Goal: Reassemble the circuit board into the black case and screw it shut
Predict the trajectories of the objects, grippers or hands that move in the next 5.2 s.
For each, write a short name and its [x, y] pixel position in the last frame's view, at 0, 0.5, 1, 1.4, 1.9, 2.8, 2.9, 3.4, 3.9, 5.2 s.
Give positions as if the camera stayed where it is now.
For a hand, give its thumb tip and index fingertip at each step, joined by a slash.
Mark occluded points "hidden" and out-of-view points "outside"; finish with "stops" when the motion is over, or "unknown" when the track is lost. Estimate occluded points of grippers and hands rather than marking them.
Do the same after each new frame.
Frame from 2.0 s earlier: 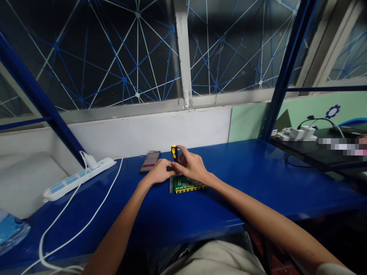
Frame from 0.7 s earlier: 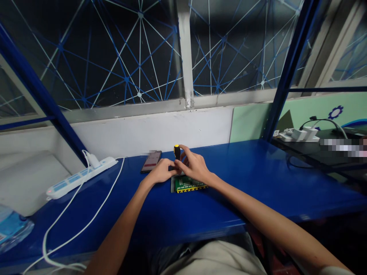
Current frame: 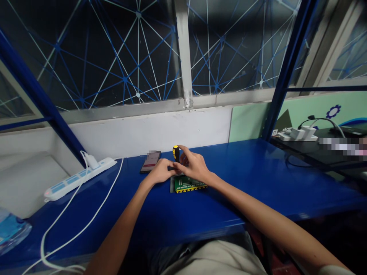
yellow and black screwdriver: [176, 156] [177, 156] [177, 156] [178, 157] [178, 156] [177, 156] [176, 157] [177, 157] [179, 157] [214, 153]
right hand: [176, 164]/[176, 148] [179, 163]/[176, 145] [177, 164]/[177, 147] [178, 164]/[176, 148] [177, 164]/[177, 146] [178, 163]/[175, 145] [178, 164]/[175, 145] [178, 164]/[175, 146] [176, 165]/[176, 147] [214, 155]/[215, 146]

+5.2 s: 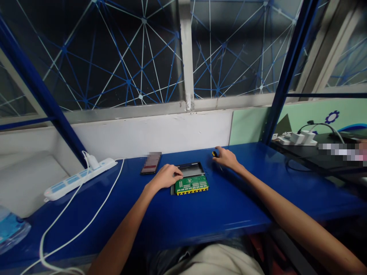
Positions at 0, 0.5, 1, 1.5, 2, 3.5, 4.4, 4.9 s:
yellow and black screwdriver: [215, 155] [211, 160] [214, 164] [219, 171] stops
green circuit board: [192, 185] [193, 185] [196, 180] [196, 172] [187, 168] stops
black case: [190, 170] [192, 170] [194, 167] [193, 164] [186, 161] stops
gray metal cover plate: [173, 189] [173, 189] [175, 183] [177, 177] [186, 176] stops
left hand: [182, 177]/[185, 178] [184, 176]/[185, 180] [186, 169]/[188, 172] [183, 164]/[184, 162] [176, 162]/[175, 161] stops
right hand: [214, 158]/[216, 149] [211, 161]/[214, 153] [200, 164]/[206, 169] [200, 164]/[201, 168] [194, 161]/[195, 159] [197, 163]/[196, 160] [200, 163]/[198, 161] [200, 163]/[199, 162]

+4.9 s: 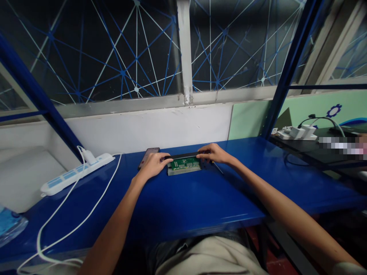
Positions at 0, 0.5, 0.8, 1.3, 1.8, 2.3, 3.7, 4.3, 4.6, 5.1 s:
black case: [184, 157] [184, 156] [184, 157] [184, 158] [185, 160] [185, 161] [184, 167] stops
left hand: [172, 159]/[172, 157] [172, 158]/[172, 157] [171, 159]/[171, 157] [172, 160]/[171, 158] [172, 164]/[171, 160] [172, 166]/[170, 163] [173, 178]/[176, 166] stops
right hand: [197, 158]/[197, 157] [197, 158]/[197, 158] [197, 160]/[197, 161] [197, 160]/[198, 161] [197, 161]/[198, 161] [198, 164]/[197, 160] [198, 175]/[193, 159] [193, 177]/[188, 159] [193, 177]/[192, 163] [192, 175]/[192, 164]

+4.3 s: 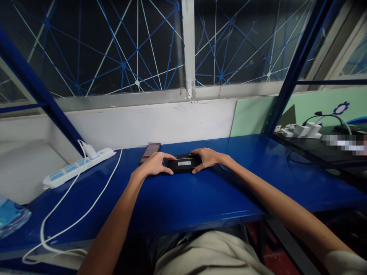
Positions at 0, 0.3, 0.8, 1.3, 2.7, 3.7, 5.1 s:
right hand: [195, 174]/[189, 155] [194, 173]/[193, 159] [193, 171]/[194, 160] [197, 173]/[196, 159] [199, 169]/[198, 158] stops

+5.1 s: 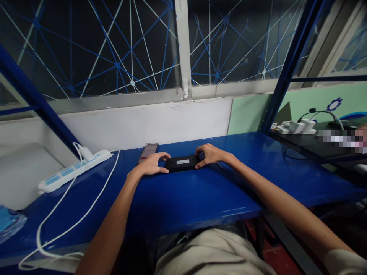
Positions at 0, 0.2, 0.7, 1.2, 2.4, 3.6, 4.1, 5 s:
yellow and black screwdriver: hidden hidden hidden [212, 157] [207, 137] [211, 130] [207, 138] [202, 141]
left hand: [168, 171]/[171, 158] [168, 171]/[172, 156] [168, 172]/[172, 156] [183, 169]/[182, 154] [196, 170]/[193, 157] [193, 170]/[193, 156] [193, 168]/[190, 159] [195, 163]/[196, 163]
right hand: [197, 169]/[196, 157] [198, 169]/[195, 155] [197, 170]/[193, 156] [204, 149]/[208, 145] [206, 135]/[209, 132] [211, 127]/[213, 125] [206, 132]/[209, 133] [202, 135]/[205, 135]

